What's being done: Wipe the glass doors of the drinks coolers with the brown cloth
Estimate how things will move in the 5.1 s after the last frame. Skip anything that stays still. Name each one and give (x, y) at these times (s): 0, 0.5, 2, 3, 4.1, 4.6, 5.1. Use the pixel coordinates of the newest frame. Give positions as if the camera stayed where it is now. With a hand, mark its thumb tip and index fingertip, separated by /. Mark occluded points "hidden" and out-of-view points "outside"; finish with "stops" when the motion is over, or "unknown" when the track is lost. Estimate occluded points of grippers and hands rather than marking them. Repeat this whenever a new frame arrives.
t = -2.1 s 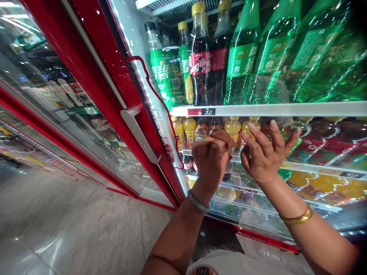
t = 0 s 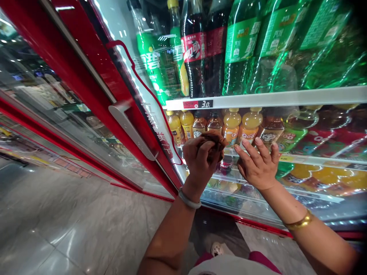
brown cloth: (212, 146) (223, 159) (220, 149) (225, 159) (234, 175) (271, 186) (275, 183)
left hand: (217, 150)/(212, 146) (222, 164)/(224, 162) (219, 154)/(221, 154) (223, 160)/(226, 162) (237, 176)/(240, 176) (276, 188)/(276, 188) unknown
right hand: (236, 159)/(235, 147) (236, 159)/(236, 146) (237, 157)/(231, 147) (238, 157)/(231, 150) (252, 174)/(239, 168) (282, 184)/(277, 176) (281, 186)/(277, 179)

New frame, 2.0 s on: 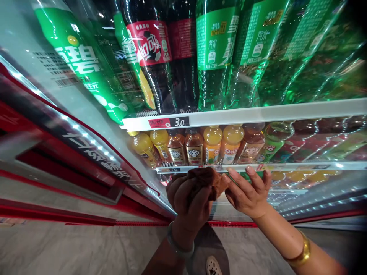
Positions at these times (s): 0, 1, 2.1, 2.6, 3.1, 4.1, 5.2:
brown cloth: (206, 182) (213, 190) (224, 202) (263, 206) (266, 200) (271, 191) (304, 223)
left hand: (206, 189)/(209, 191) (211, 190)/(216, 197) (227, 202)/(231, 203) (268, 207)/(267, 207) unknown
right hand: (226, 185)/(220, 178) (228, 185)/(219, 178) (244, 200)/(229, 196) (272, 200)/(266, 194) (271, 203)/(267, 196) (293, 189)/(311, 195) (300, 207)/(300, 216)

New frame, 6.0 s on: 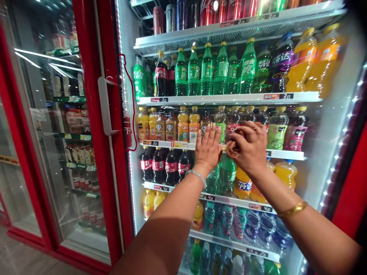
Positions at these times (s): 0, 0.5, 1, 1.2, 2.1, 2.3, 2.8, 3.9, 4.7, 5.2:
brown cloth: (234, 145) (250, 135) (243, 156) (233, 134) (238, 154) (244, 136) (248, 151) (241, 146) (244, 143) (246, 152)
right hand: (232, 145)/(233, 139) (241, 140)/(249, 125) (236, 156)/(237, 149) (230, 137)/(233, 130) (235, 155)/(233, 154) (239, 138)/(239, 134) (241, 153)/(241, 149) (232, 159)/(229, 148) (240, 144)/(239, 138) (246, 153)/(242, 151)

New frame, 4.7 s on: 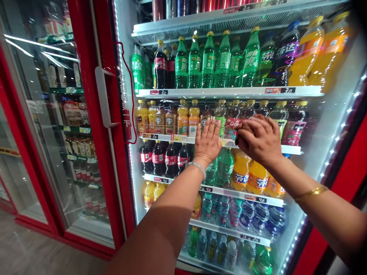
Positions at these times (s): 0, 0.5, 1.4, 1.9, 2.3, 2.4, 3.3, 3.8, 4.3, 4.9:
brown cloth: (242, 137) (244, 146) (239, 125) (245, 127) (267, 142) (273, 131) (278, 137) (279, 142) (278, 151) (276, 161)
left hand: (218, 139)/(219, 122) (217, 139)/(219, 122) (217, 140)/(219, 122) (217, 140)/(219, 122) (216, 140)/(218, 122) (216, 140)/(218, 122) (255, 155)/(262, 139) (254, 155)/(262, 139) (256, 154)/(263, 138) (253, 175)/(254, 159)
right hand: (238, 139)/(237, 132) (243, 147)/(240, 145) (237, 125)/(235, 124) (243, 127)/(243, 126) (262, 140)/(261, 138) (265, 129)/(266, 126) (271, 139)/(275, 134) (273, 141)/(277, 137) unknown

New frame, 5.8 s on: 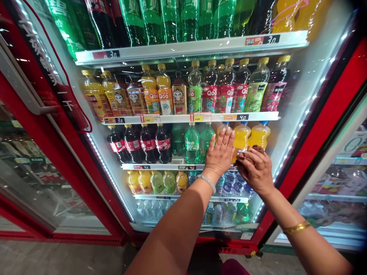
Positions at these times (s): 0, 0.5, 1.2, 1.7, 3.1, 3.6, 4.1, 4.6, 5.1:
brown cloth: (244, 160) (239, 159) (243, 158) (215, 145) (190, 137) (195, 140) (197, 139) (198, 174) (202, 163)
left hand: (231, 150)/(233, 133) (230, 151)/(234, 134) (232, 152)/(235, 136) (218, 176)/(220, 159) (188, 144)/(190, 129) (191, 148)/(193, 136) (193, 148)/(196, 137) (191, 172)/(198, 165) (197, 167)/(201, 159)
right hand: (240, 162)/(240, 156) (236, 161)/(236, 154) (241, 160)/(242, 152) (220, 152)/(215, 140) (207, 140)/(203, 126) stops

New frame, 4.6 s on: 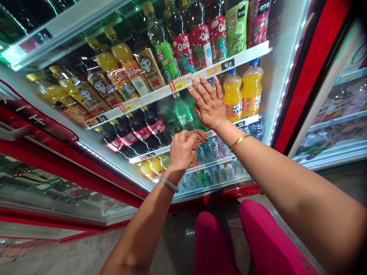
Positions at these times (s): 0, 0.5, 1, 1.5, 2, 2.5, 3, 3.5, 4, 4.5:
brown cloth: (197, 143) (198, 130) (183, 97) (175, 107) (190, 123) (196, 136) (197, 134) (186, 123) (173, 113) (165, 110)
left hand: (190, 143)/(195, 134) (194, 137)/(196, 128) (186, 110)/(189, 89) (174, 117)/(175, 103) (187, 130)/(191, 122) (193, 140)/(197, 133) (194, 138)/(198, 132) (184, 132)/(187, 124) (172, 121)/(174, 110) (165, 117)/(166, 107)

